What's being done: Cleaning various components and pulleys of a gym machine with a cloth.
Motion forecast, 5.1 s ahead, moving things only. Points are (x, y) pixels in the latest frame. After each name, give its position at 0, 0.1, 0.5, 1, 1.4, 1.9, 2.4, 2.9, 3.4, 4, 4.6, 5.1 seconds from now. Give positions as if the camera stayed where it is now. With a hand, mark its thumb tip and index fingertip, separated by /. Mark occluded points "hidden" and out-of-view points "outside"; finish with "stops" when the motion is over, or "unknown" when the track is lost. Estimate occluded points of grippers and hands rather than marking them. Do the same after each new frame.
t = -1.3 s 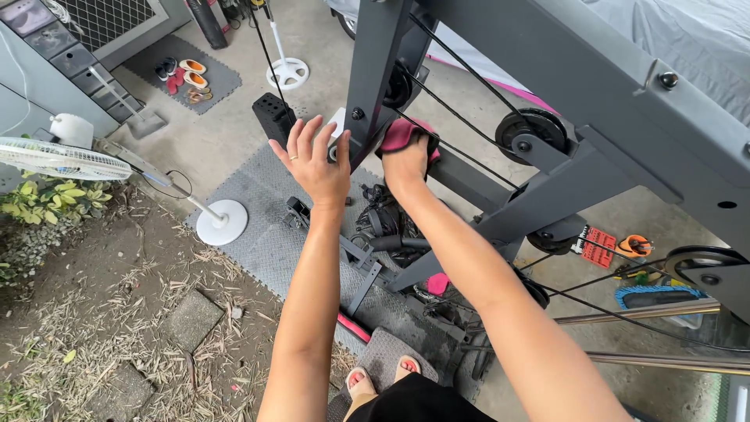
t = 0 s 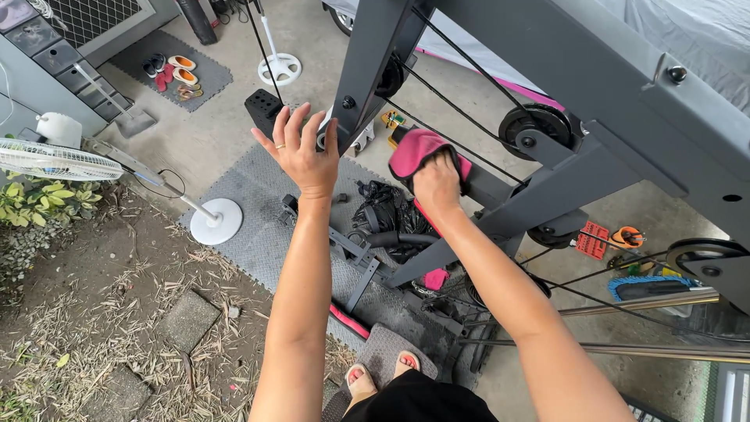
pink and dark grey cloth: (427, 156) (438, 164) (425, 133) (435, 144) (468, 162) (462, 153) (489, 174) (483, 198) (487, 309) (547, 344) (535, 359) (492, 342)
left hand: (332, 120)/(323, 115) (333, 120)/(324, 115) (335, 119)/(328, 116) (337, 119)/(330, 116) (347, 117)/(338, 114) (360, 123)/(350, 118) (376, 127)/(356, 119) (376, 129)/(357, 123) (409, 164)/(396, 154) (453, 275)/(452, 249) (470, 298)/(472, 275) (491, 341)/(502, 326)
right hand: (421, 171)/(424, 160) (431, 177)/(433, 160) (402, 145)/(411, 140) (422, 160)/(427, 143) (453, 173)/(458, 154) (448, 169)/(453, 149) (486, 198)/(492, 199) (476, 223)/(481, 216) (494, 316)/(487, 304) (550, 342)/(551, 326) (543, 345)/(544, 335) (495, 357)/(487, 331)

